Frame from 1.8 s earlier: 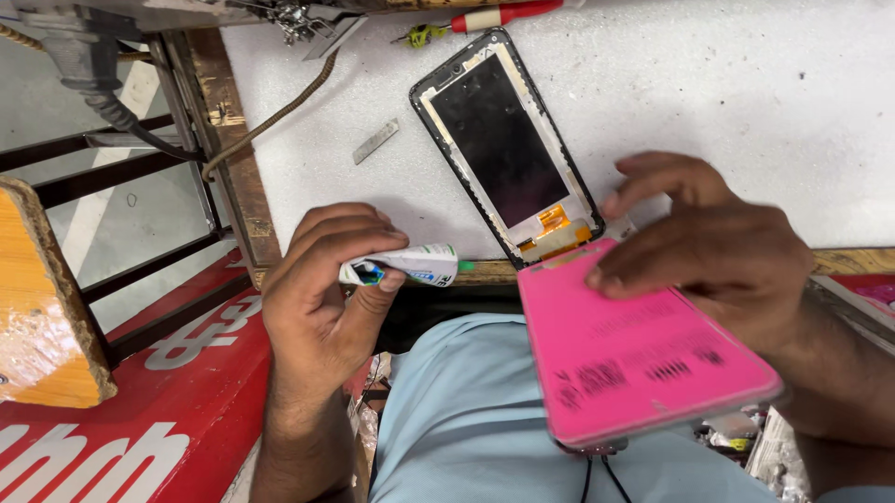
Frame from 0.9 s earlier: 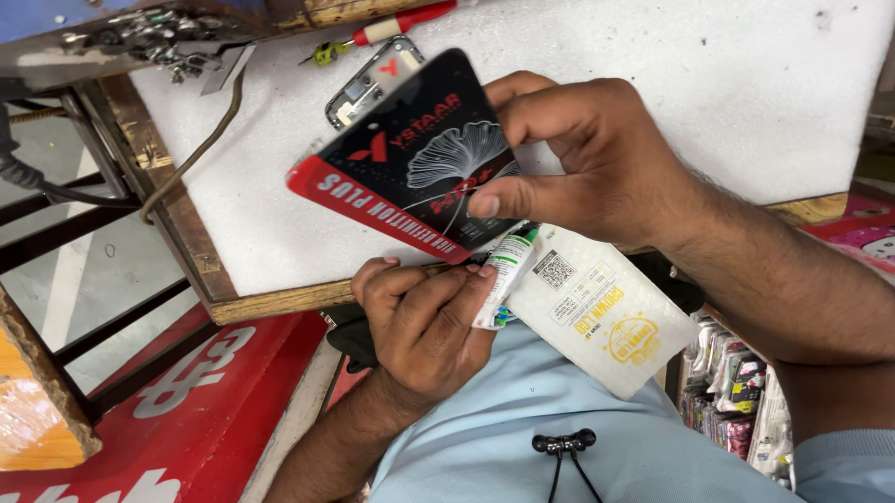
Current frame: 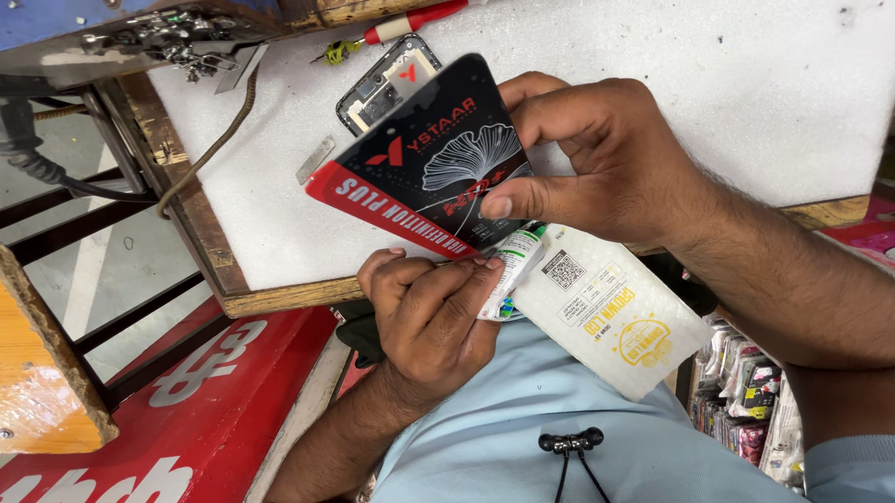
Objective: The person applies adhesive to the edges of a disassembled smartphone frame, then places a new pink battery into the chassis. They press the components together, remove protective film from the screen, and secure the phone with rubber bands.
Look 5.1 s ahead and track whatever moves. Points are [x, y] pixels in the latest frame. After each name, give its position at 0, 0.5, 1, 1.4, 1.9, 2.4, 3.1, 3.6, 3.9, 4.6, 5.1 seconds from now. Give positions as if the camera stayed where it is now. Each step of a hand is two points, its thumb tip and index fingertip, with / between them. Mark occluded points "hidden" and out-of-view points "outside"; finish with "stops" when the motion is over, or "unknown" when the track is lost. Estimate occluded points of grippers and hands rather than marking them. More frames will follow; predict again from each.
black smartphone body: [385, 91] [385, 91] [385, 91] [385, 91] [385, 91] [385, 91] [385, 91] [385, 91] [385, 91] [439, 132] [507, 150]
pink-backed replacement screen: [431, 165] [439, 158] [449, 153] [458, 153] [464, 148] [467, 150] [485, 169] [430, 151] [429, 151] [427, 148] [511, 150]
white and green glue tube: [512, 271] [509, 272] [497, 281] [485, 292] [466, 303] [453, 307] [289, 233] stops
printed screen film with red stripe: [427, 165] [435, 158] [447, 153] [455, 153] [460, 148] [464, 150] [481, 169] [427, 153] [427, 153] [425, 151] [512, 152]
white padded envelope with yellow print: [608, 310] [608, 310] [608, 310] [608, 310] [608, 310] [608, 310] [608, 310] [608, 310] [612, 245] [830, 18] [830, 18]
left hand: [496, 289]/[496, 262] [492, 289]/[498, 265] [480, 300]/[487, 276] [463, 312]/[471, 288] [444, 323]/[447, 299] [425, 330]/[429, 302] [427, 225]/[398, 181] [362, 189]/[351, 152] [353, 183]/[343, 146] [348, 174]/[343, 159] [431, 203]/[422, 192]
right hand: [492, 217]/[507, 186] [500, 215]/[519, 191] [504, 210]/[513, 184] [507, 212]/[513, 190] [503, 204]/[509, 185] [509, 204]/[511, 182] [503, 212]/[494, 170] [600, 283]/[580, 224] [668, 251]/[657, 206] [474, 259]/[473, 189] [568, 251]/[549, 132]

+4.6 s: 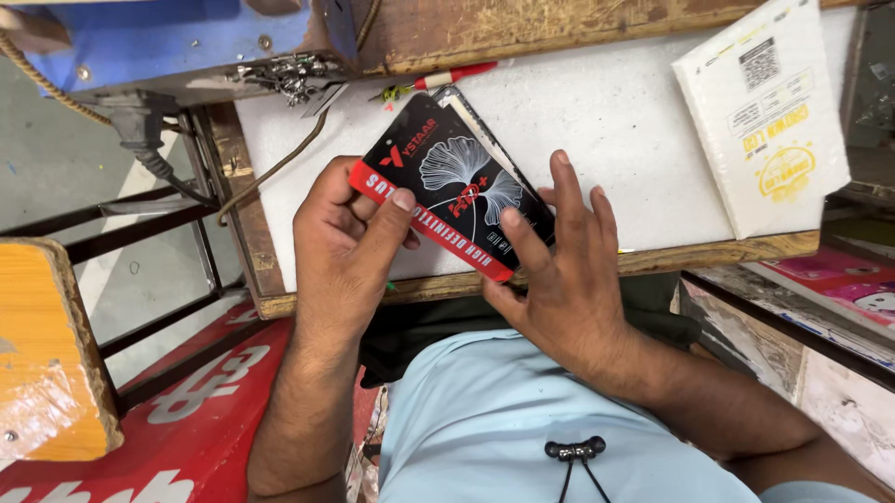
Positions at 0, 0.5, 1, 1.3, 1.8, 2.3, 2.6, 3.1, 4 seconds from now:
black smartphone body: [475, 168] [524, 188] [513, 185] [516, 207] [525, 216] stops
pink-backed replacement screen: [447, 186] [520, 192] [593, 185] [598, 211] [525, 217] stops
printed screen film with red stripe: [445, 189] [520, 194] [594, 188] [598, 212] [528, 221] stops
left hand: [403, 194]/[399, 182] [465, 223]/[457, 214] [465, 244]/[471, 131] [472, 270]/[471, 164] [518, 260]/[540, 208] [520, 265]/[546, 210] [516, 269]/[542, 211] [521, 266]/[541, 209] [444, 200]/[423, 160]
right hand: [490, 279]/[509, 209] [574, 272]/[574, 167] [582, 250]/[711, 134] [590, 263]/[701, 141] [552, 276]/[560, 164] [681, 243]/[699, 182] [625, 276]/[632, 224] [623, 273]/[629, 221] [616, 247]/[622, 224]

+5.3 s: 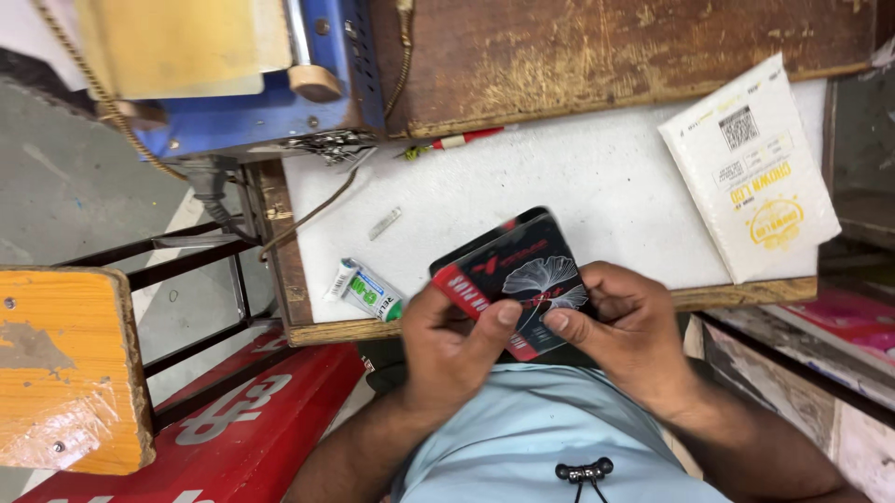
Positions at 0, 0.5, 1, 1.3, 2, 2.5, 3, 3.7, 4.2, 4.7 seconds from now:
black smartphone body: [515, 279] [537, 290] [546, 297] [553, 278] [552, 258] [565, 255] [552, 271] [517, 286] [526, 287] [541, 283]
pink-backed replacement screen: [517, 286] [536, 294] [545, 301] [553, 281] [552, 258] [565, 255] [552, 271] [518, 286] [526, 287] [541, 283]
white and green glue tube: [366, 292] [366, 292] [366, 292] [366, 292] [366, 292] [360, 293] [367, 251] [353, 242] stops
printed screen film with red stripe: [515, 289] [535, 295] [545, 302] [553, 281] [549, 258] [562, 255] [549, 271] [514, 286] [522, 288] [539, 286]
left hand: [506, 300]/[495, 273] [524, 306]/[509, 297] [545, 322]/[530, 298] [536, 310]/[521, 279] [538, 277]/[529, 256] [336, 275]/[315, 259] [394, 254]/[370, 207] [516, 280]/[518, 250] [518, 265]/[499, 207] [534, 252]/[533, 210]
right hand: [548, 315]/[547, 293] [570, 296]/[568, 273] [573, 296]/[564, 266] [594, 265]/[585, 226] [585, 270]/[560, 239] [581, 271]/[565, 259] [572, 291]/[559, 281] [583, 281]/[542, 283] [544, 317]/[532, 305] [567, 273]/[500, 282]

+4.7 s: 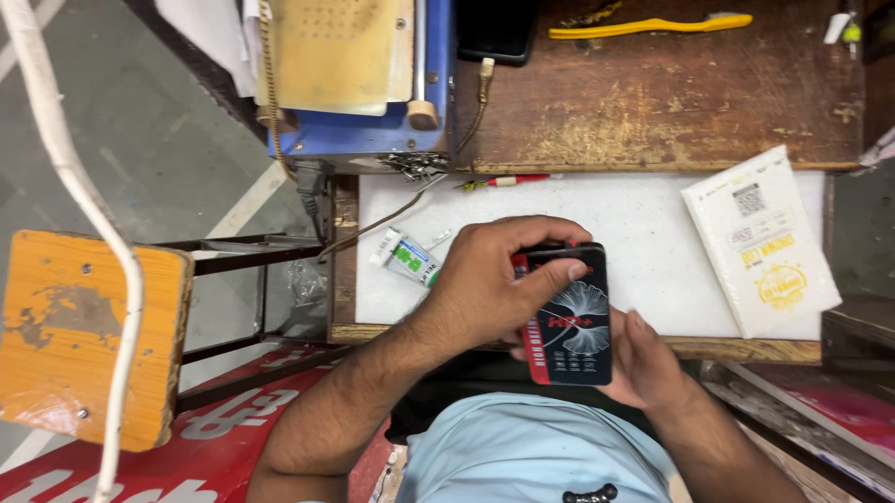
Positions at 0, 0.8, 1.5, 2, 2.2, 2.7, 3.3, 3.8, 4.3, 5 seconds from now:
black smartphone body: [569, 314] [586, 259] [632, 244] [631, 252] [625, 248] [621, 254] [605, 248] [539, 300] [490, 273] [456, 316]
pink-backed replacement screen: [569, 314] [586, 259] [632, 244] [631, 252] [625, 248] [621, 254] [605, 248] [538, 306] [490, 273] [456, 316]
printed screen film with red stripe: [568, 316] [585, 275] [551, 147] [519, 33] outside [551, 60] stops
left hand: [580, 274]/[580, 240] [595, 290]/[611, 263] [476, 337]/[512, 324] outside outside [534, 295]/[532, 270] [542, 336]/[543, 321] [460, 306]/[453, 288] [465, 260]/[459, 243] [428, 294]/[425, 278]
right hand: [600, 301]/[535, 306] [636, 258]/[570, 248] [689, 240]/[610, 213] [681, 241]/[605, 218] [687, 243]/[598, 223] [714, 252]/[596, 226] [626, 277]/[633, 208] [575, 319]/[586, 294] [532, 308]/[522, 276] outside

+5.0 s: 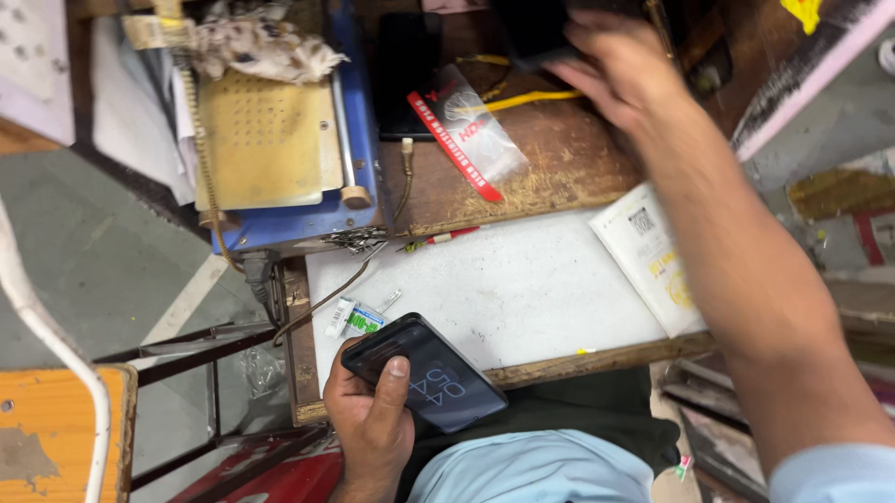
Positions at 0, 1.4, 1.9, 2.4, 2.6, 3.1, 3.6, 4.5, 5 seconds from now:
black smartphone body: [427, 374] [427, 374] [436, 372] [438, 382] [438, 382] [452, 368] [469, 359] [533, 374] [456, 346]
pink-backed replacement screen: [427, 374] [427, 374] [436, 372] [438, 382] [438, 382] [452, 368] [469, 359] [533, 374] [456, 346]
black phone case: [534, 31] [554, 49] [554, 49] [554, 49] hidden hidden hidden hidden hidden
bunch of colored rubber bands: hidden hidden hidden hidden [527, 123] [520, 254] stops
orange rubber band: hidden hidden hidden hidden [547, 146] [542, 277] [543, 281] [604, 296] [566, 276]
left hand: [398, 359]/[392, 344] [407, 366]/[407, 352] [420, 366]/[419, 353] [424, 374]/[423, 360] [423, 372]/[421, 356] [433, 357]/[429, 343] [460, 350]/[451, 336] [527, 363]/[527, 336] [458, 339]/[443, 326]

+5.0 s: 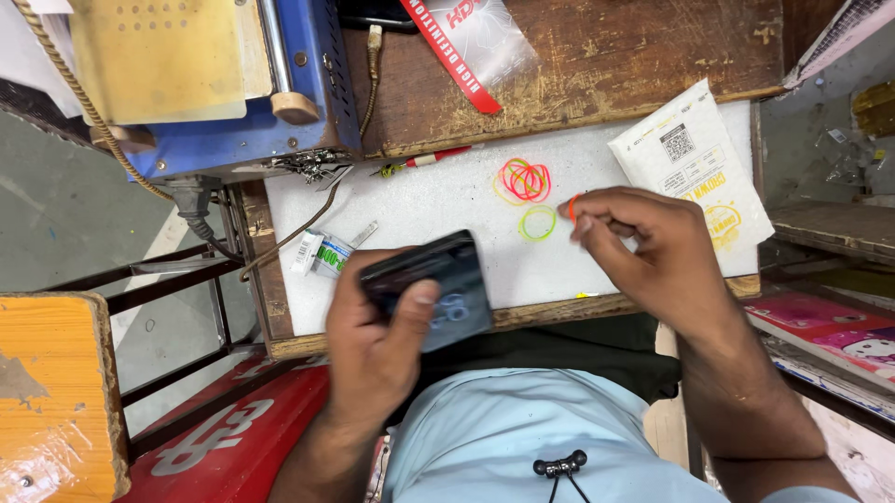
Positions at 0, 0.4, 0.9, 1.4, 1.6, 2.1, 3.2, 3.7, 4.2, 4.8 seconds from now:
black smartphone body: [431, 293] [399, 303] [414, 298] [421, 302] [455, 302] [505, 293] [584, 268] [589, 319] [540, 263] [525, 213]
pink-backed replacement screen: [431, 293] [399, 303] [414, 298] [421, 302] [455, 302] [505, 293] [584, 270] [589, 319] [540, 263] [525, 213]
bunch of colored rubber bands: [523, 183] [523, 183] [540, 175] [545, 170] stops
yellow-green rubber band: [537, 222] [537, 222] [537, 222] [518, 225] [519, 229] [634, 261] [616, 242] [605, 328] [544, 292] [516, 244]
left hand: [432, 286]/[417, 269] [384, 297]/[373, 281] [402, 289]/[396, 279] [414, 290]/[404, 275] [449, 284]/[454, 247] [500, 267]/[506, 237] [583, 283]/[577, 246] [591, 300]/[588, 263] [511, 237]/[488, 189] [447, 284]/[420, 248]
right hand: [578, 232]/[567, 214] [543, 215]/[552, 194] [583, 183]/[588, 173] [521, 210]/[526, 200] [536, 240]/[529, 240] [538, 345]/[534, 320] [646, 266]/[618, 245] [776, 219]/[641, 255] [606, 194]/[586, 183] [605, 207]/[580, 171]

